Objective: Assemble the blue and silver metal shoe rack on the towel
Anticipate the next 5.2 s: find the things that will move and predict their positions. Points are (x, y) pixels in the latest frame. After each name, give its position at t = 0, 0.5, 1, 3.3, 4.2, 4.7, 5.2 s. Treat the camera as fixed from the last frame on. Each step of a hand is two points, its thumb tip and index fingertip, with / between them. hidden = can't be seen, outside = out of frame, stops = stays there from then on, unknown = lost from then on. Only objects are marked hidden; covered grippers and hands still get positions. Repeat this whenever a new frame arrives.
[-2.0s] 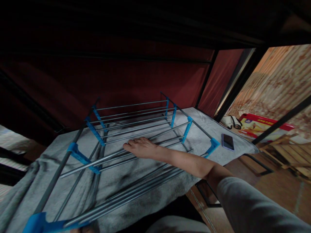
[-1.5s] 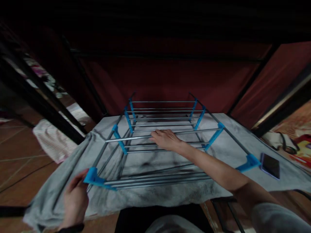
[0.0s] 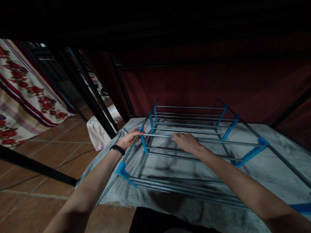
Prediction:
silver metal rod: (185, 179) (185, 179) (185, 179) (185, 179) (185, 179) (189, 178) (190, 172)
right hand: (173, 140)/(174, 139) (173, 140)/(175, 139) (173, 140)/(174, 139) (260, 135)/(258, 141) unknown

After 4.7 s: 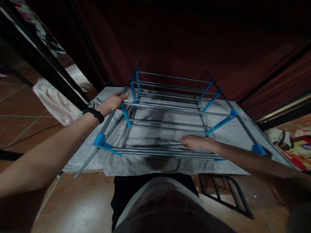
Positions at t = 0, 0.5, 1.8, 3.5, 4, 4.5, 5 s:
silver metal rod: (170, 144) (172, 141) (178, 124) (165, 125) (165, 124) (173, 122) (172, 120)
left hand: (130, 95)/(128, 99) (130, 95)/(129, 100) (119, 121)/(121, 120) unknown
right hand: (186, 147)/(182, 146) (183, 143)/(180, 144) (181, 127)/(175, 126) (178, 126)/(173, 124) (178, 124)/(173, 123) stops

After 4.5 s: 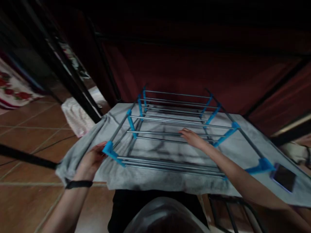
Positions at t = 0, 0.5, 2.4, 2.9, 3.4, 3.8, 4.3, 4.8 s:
blue and silver shoe rack: (177, 129) (177, 129) (177, 129) (177, 129) (177, 129) (174, 127) (174, 125) (171, 127)
silver metal rod: (175, 134) (175, 132) (167, 134) (171, 134) (172, 130) (175, 132) (175, 131) (172, 131)
right hand: (181, 136)/(177, 135) (181, 135)/(176, 134) (184, 137)/(176, 134) (186, 137)/(176, 134) (186, 135)/(176, 132) (187, 136)/(177, 132) (185, 135)/(177, 132) (145, 132)/(142, 130)

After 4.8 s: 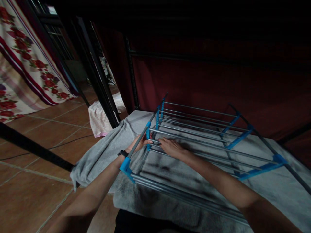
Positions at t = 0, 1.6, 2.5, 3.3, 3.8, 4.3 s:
blue and silver shoe rack: (194, 148) (191, 141) (191, 141) hidden hidden (194, 146)
right hand: (162, 146)/(159, 143) (150, 142)/(151, 142) (150, 141)/(151, 142) (151, 141)/(152, 142) (152, 141)/(152, 142) (152, 142)/(153, 138)

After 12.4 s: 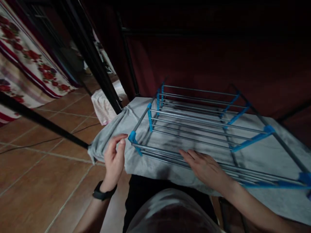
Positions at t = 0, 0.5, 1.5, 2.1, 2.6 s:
left hand: (126, 140)/(129, 137) (120, 132)/(138, 136) (124, 130)/(138, 137) (126, 130)/(139, 138) (127, 130)/(139, 138)
right hand: (195, 162)/(180, 153) (190, 163)/(180, 153) (178, 155)/(169, 148) (174, 155)/(167, 150) (174, 155)/(167, 149)

